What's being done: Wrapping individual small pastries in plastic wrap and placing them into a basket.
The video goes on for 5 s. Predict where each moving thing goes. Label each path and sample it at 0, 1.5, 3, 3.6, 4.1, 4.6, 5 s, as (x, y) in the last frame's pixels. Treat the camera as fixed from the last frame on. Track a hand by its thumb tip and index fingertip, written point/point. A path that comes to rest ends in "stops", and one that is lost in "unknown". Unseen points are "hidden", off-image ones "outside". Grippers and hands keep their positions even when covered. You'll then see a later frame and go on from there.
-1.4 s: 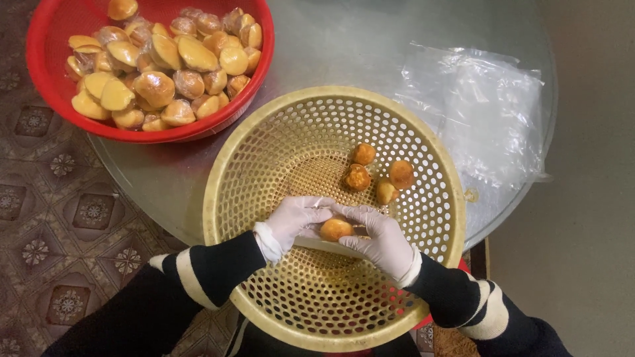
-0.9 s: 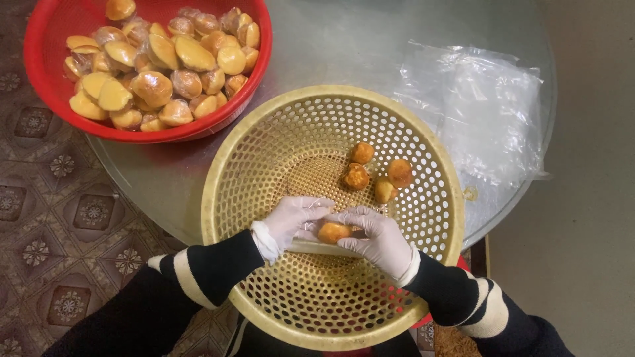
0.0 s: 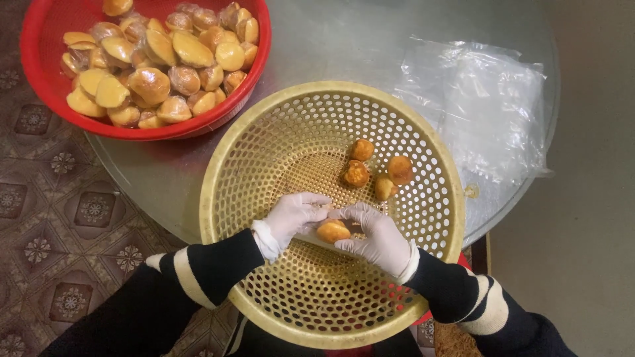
roll of plastic wrap: (332, 244) (332, 244) (323, 229) (320, 231) (326, 229) (333, 227) (322, 240)
left hand: (329, 207)/(330, 197) (324, 219)/(332, 202) (340, 206)/(359, 197) (349, 218)/(342, 213) (357, 224)/(360, 229) (344, 209)/(344, 206) (315, 174)/(311, 170)
right hand: (332, 246)/(331, 215) (328, 253)/(321, 223) (347, 221)/(348, 211) (342, 213)/(342, 209) (341, 220)/(344, 212) (335, 207)/(337, 205) (336, 202)/(339, 203)

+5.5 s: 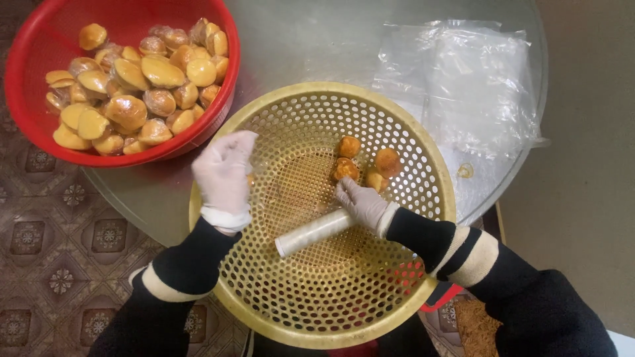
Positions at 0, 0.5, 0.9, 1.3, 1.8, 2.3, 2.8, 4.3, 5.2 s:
oval golden pastry: (249, 179) (201, 159) (277, 184) (309, 184) (306, 173) (322, 175) (332, 179) (313, 160) (311, 162)
left hand: (253, 135)/(250, 133) (190, 102)/(187, 102) (282, 145)/(291, 136) (320, 181)/(325, 137) (316, 191)/(322, 128) (341, 190)/(330, 133) (345, 201)/(320, 130) (329, 179)/(317, 131) (330, 174)/(318, 140)
right hand: (333, 196)/(335, 195) (333, 201)/(334, 198) (339, 206)/(329, 194) (316, 170)/(315, 163) (332, 161)/(337, 159) (347, 139)/(340, 148) (338, 137)/(338, 142) (335, 154)/(328, 140) (327, 165)/(321, 150)

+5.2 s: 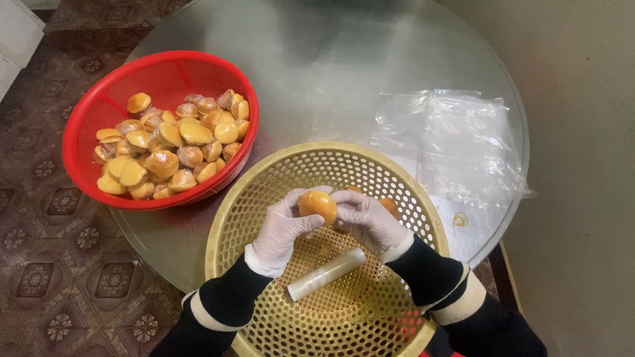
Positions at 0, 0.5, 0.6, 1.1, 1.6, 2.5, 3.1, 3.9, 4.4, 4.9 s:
oval golden pastry: (317, 207) (317, 200) (313, 199) (315, 198) (321, 196) (329, 216) (321, 207) (324, 207) (317, 204) (317, 205)
left hand: (334, 218)/(324, 189) (327, 211)/(316, 181) (325, 209)/(312, 180) (328, 208)/(312, 182) (326, 204)/(312, 187) (338, 232)/(338, 197) (324, 204)/(321, 192) (313, 197)/(320, 179) (327, 205)/(315, 186) (328, 208)/(320, 182)
right hand: (332, 211)/(327, 198) (327, 205)/(326, 209) (325, 208)/(326, 211) (322, 213)/(329, 179) (331, 203)/(334, 180) (316, 228)/(321, 208) (314, 219)/(314, 202) (324, 217)/(325, 192) stops

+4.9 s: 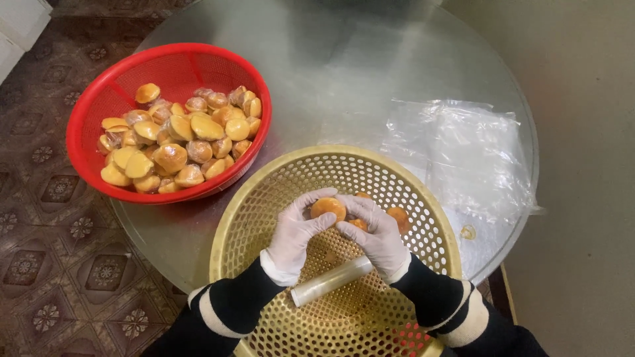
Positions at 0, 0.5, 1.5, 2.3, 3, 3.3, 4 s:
left hand: (340, 215)/(333, 188) (329, 207)/(326, 190) (327, 203)/(326, 197) (325, 202)/(329, 194) (328, 201)/(326, 197) (333, 197)/(335, 190) (332, 195)/(338, 193)

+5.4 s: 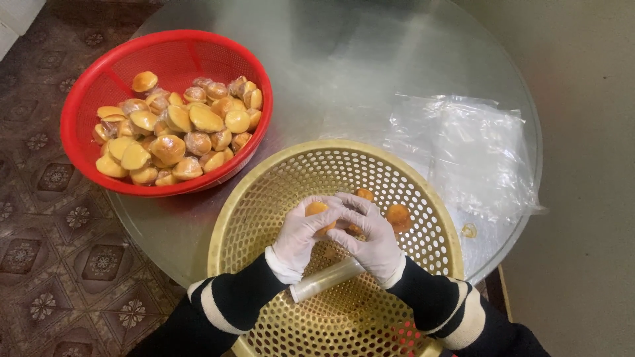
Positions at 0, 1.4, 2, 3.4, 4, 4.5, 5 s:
oval golden pastry: (320, 216) (307, 206) (292, 195) (110, 126) (92, 142) stops
roll of plastic wrap: (329, 279) (329, 279) (329, 279) (329, 279) (329, 279) (338, 280) (344, 286)
left hand: (345, 204)/(340, 201) (320, 189)/(319, 188) (300, 189)/(295, 171) (116, 131)/(89, 112) (252, 168)/(259, 161) (323, 295)/(312, 283) (318, 301)/(323, 285)
right hand: (324, 234)/(328, 209) (326, 237)/(330, 200) (324, 238)/(323, 208) (369, 220)/(360, 206) (375, 229)/(368, 223) (351, 254)/(336, 250) (356, 269)/(331, 256)

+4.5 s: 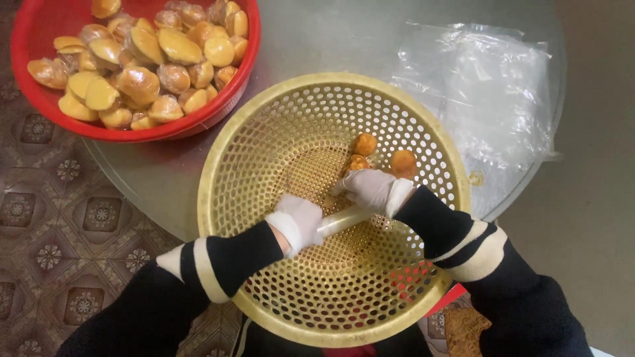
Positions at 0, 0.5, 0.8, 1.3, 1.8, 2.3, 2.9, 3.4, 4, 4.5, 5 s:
roll of plastic wrap: (335, 223) (341, 229) (340, 230) (335, 236) (335, 224) (335, 218) (329, 229) (336, 237) (339, 235) (322, 241) (328, 239)
small round golden pastry: (364, 144) (364, 144) (364, 144) (364, 144) (364, 144) (364, 144) (364, 144) (364, 144) (370, 137) (340, 191) hidden
left hand: (320, 238)/(309, 227) (315, 244)/(319, 229) (339, 235)/(322, 220) (320, 236)/(318, 240) (313, 230)/(311, 234) (330, 210)/(328, 211) (331, 219)/(330, 226) (330, 185)/(326, 188) (368, 138)/(369, 129) (340, 184)/(358, 178) (346, 205)/(356, 192)
right hand: (348, 197)/(333, 194) (354, 213)/(328, 201) (354, 214)/(348, 212) (355, 223)/(357, 216) (357, 208)/(347, 205) (341, 211)/(340, 195) (333, 227)/(334, 214) (327, 241)/(326, 233) (335, 240)/(329, 233) (334, 236)/(326, 231) (333, 212)/(332, 208)

